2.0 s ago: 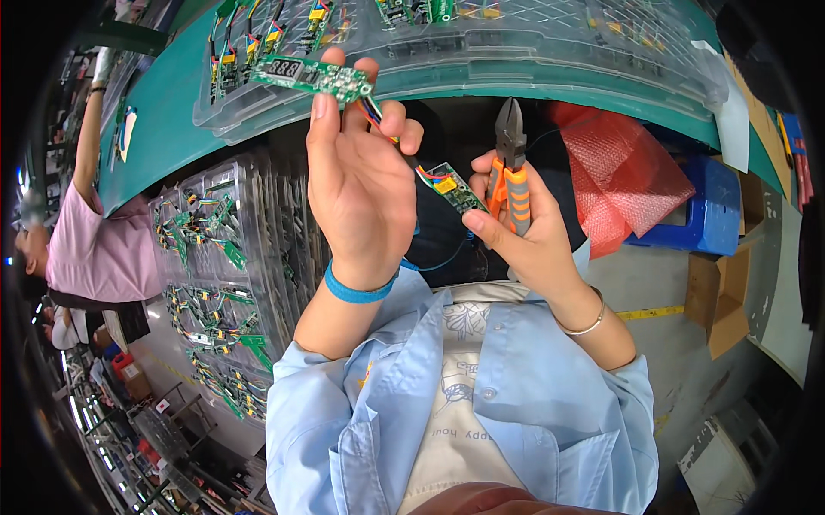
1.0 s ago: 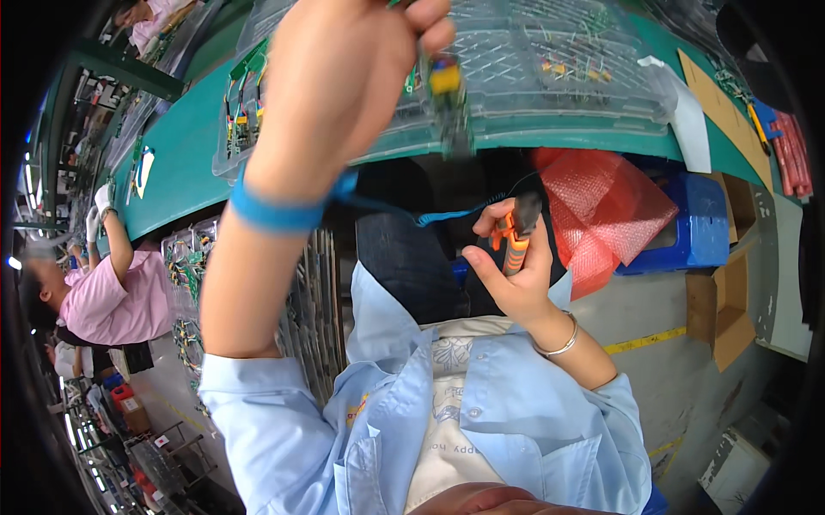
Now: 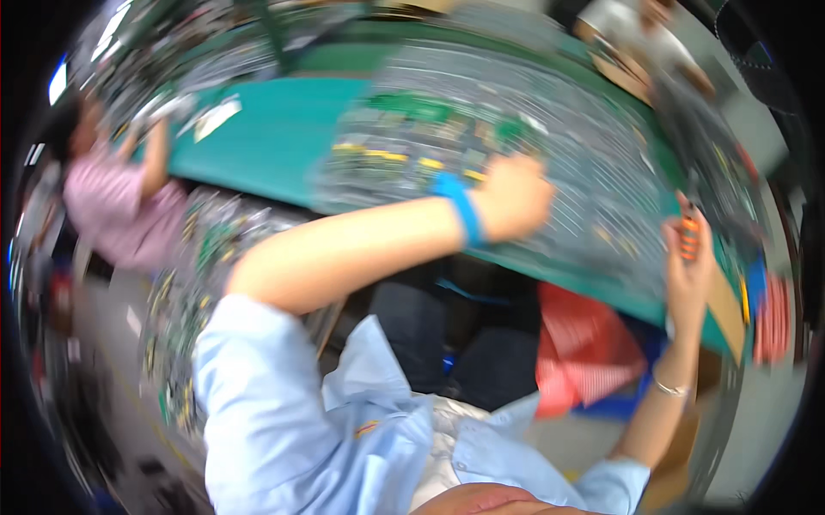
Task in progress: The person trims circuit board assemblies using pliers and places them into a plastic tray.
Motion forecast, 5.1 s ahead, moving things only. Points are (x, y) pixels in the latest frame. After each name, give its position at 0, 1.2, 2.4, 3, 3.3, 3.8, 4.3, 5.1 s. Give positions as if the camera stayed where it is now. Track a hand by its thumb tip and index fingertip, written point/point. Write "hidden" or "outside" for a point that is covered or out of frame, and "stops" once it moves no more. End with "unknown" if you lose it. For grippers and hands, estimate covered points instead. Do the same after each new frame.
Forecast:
orange-handled cutting pliers: (690, 234) (676, 142) (604, 341) (524, 330) (514, 337) (513, 334) (511, 334) (507, 337)
wired green circuit board assembly: hidden hidden (505, 392) (476, 319) (478, 322) (483, 318) (484, 319) (472, 293)
left hand: (536, 205)/(530, 200) (562, 203)/(560, 182) (520, 374)/(539, 389) (466, 279)/(488, 263) (465, 288)/(488, 270) (471, 296)/(489, 273) (471, 297)/(489, 275) (444, 256)/(460, 228)
right hand: (669, 237)/(682, 210) (666, 143)/(667, 136) (581, 357)/(589, 329) (515, 350)/(527, 317) (503, 357)/(519, 324) (501, 354)/(516, 322) (501, 355)/(516, 325) (487, 364)/(496, 331)

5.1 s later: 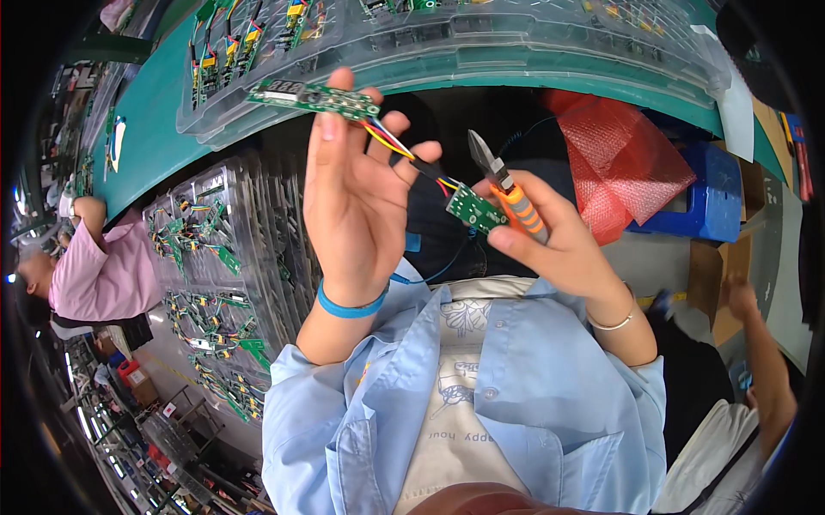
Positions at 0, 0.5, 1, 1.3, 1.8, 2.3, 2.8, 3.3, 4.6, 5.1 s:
orange-handled cutting pliers: (507, 188) (548, 164) (523, 215) (568, 186) (571, 170) (542, 178) (556, 133) (582, 137) (581, 175) (624, 239)
wired green circuit board assembly: (410, 154) (439, 99) (434, 104) outside outside outside stops
bunch of wired circuit boards: (266, 410) (266, 410) (266, 410) (266, 410) (266, 410) (266, 410) (266, 410) (270, 412) (189, 452) hidden
left hand: (334, 129)/(349, 74) (454, 160)/(419, 84) (486, 169)/(455, 81) outside outside (465, 98)/(478, 31) (210, 378)/(219, 382) (256, 393)/(271, 419) (164, 354)/(171, 337) unknown
right hand: (493, 236)/(488, 183) (504, 205)/(513, 158) (506, 208)/(523, 176) (528, 202)/(555, 159) (542, 183)/(556, 150) (550, 160)/(527, 147) (573, 117)/(554, 106) (590, 131)/(586, 119) (570, 183)/(576, 152) (609, 234)/(626, 212)

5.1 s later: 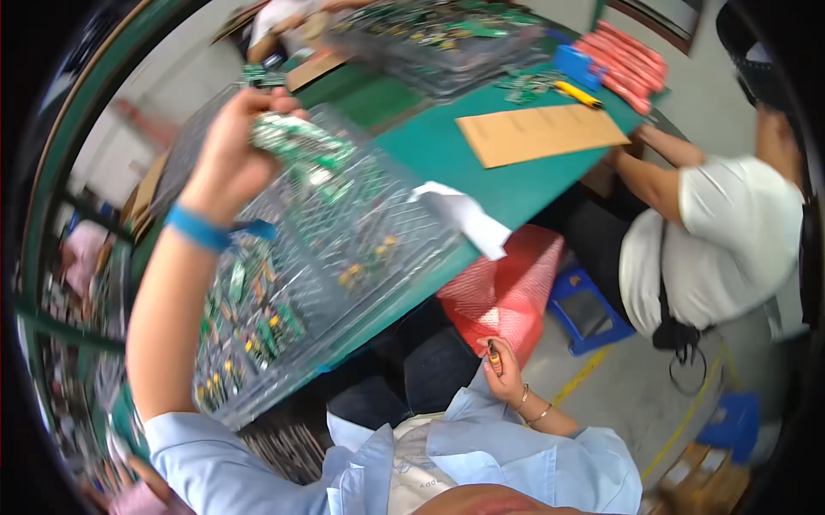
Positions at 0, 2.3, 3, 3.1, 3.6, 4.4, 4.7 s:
orange-handled cutting pliers: (495, 358) (468, 358) (468, 357) (468, 356) (492, 363) (438, 347) (445, 346)
bunch of wired circuit boards: (304, 152) (424, 150) stops
wired green circuit board assembly: hidden hidden hidden hidden (398, 133) (390, 400) (399, 413)
left hand: (263, 101)/(276, 94) (425, 164)/(405, 153) (422, 169)/(406, 159) (420, 169)/(405, 161) (420, 145)/(405, 146) (388, 430)/(388, 414) (405, 408)/(405, 395)
right hand: (482, 364)/(483, 341) (457, 370)/(467, 349) (459, 370)/(468, 348) (460, 369)/(469, 348) (481, 373)/(490, 350) (423, 358)/(421, 329) (426, 381)/(418, 357)

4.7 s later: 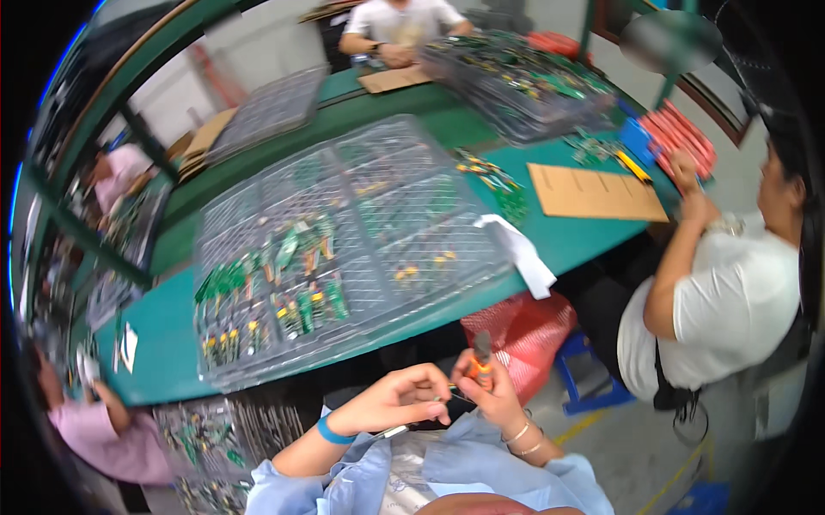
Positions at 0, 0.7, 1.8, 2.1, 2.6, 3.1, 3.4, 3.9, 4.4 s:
orange-handled cutting pliers: (482, 360) (384, 386) (372, 407) (379, 406) (381, 406) (384, 406) stops
wired green circuit board assembly: (425, 412) (352, 419) (324, 430) (333, 421) (340, 415) (344, 412) (346, 412) stops
left hand: (438, 407)/(441, 395) (346, 441)/(348, 423) (313, 415)/(318, 386) (323, 412)/(322, 379) (335, 414)/(324, 381) (341, 416)/(330, 389) (342, 415)/(332, 390) (346, 417)/(334, 393) (345, 414)/(336, 381)
right hand: (456, 388)/(454, 365) (376, 406)/(371, 392) (372, 430)/(367, 401) (378, 424)/(375, 398) (380, 422)/(375, 395) (383, 421)/(380, 394) (384, 422)/(381, 395) (385, 423)/(384, 396) (390, 421)/(389, 394)

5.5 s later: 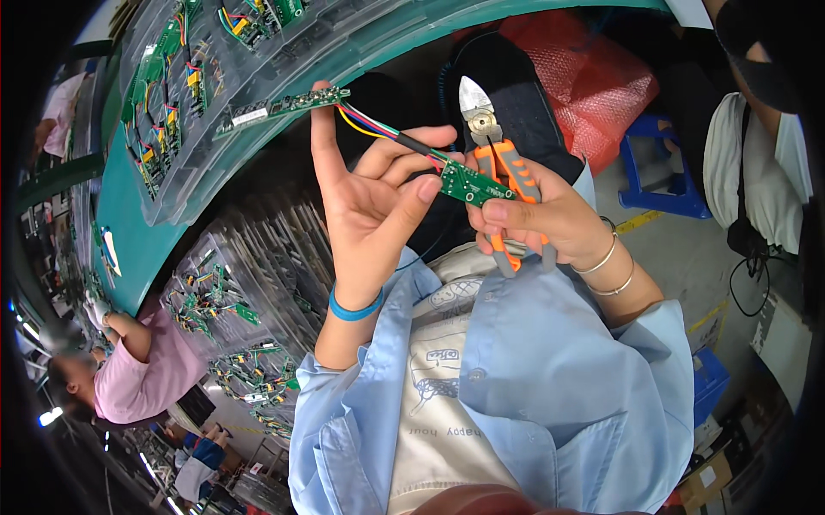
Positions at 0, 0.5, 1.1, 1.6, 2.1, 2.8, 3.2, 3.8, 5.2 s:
orange-handled cutting pliers: (496, 161) (488, 172) (509, 140) (511, 144) (508, 143) (502, 142) (503, 139) (507, 141) (631, 159)
wired green circuit board assembly: (393, 134) (366, 130) hidden outside outside outside stops
left hand: (432, 182)/(319, 96) (427, 201)/(265, 106) unknown
right hand: (494, 217)/(466, 177) (496, 208)/(453, 189) (509, 140)/(489, 132) (515, 134)/(492, 129) unknown

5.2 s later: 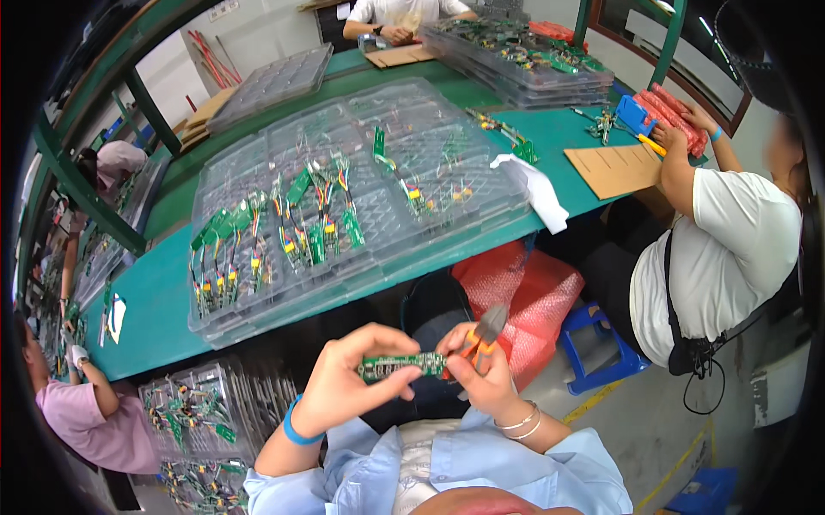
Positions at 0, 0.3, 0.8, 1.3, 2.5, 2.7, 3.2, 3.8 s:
orange-handled cutting pliers: (481, 341) (459, 330) (446, 346) (441, 348) (445, 347) (450, 342) (476, 328) (471, 319)
wired green circuit board assembly: (425, 367) (408, 360) (390, 346) (394, 341) (404, 337) (405, 338) (423, 322) (416, 313)
left hand: (413, 384)/(414, 356) (402, 374)/(395, 332) (369, 343)/(363, 311) (380, 342)/(372, 310) (383, 341)/(377, 309) (382, 333)/(377, 304) (412, 334)/(382, 287) (441, 350)/(383, 287)
right hand: (449, 365)/(452, 339) (431, 359)/(429, 338) (436, 358)/(442, 334) (435, 365)/(442, 337) (439, 360)/(448, 337) (438, 366)/(440, 348) (456, 350)/(453, 339) (464, 325)/(452, 320)

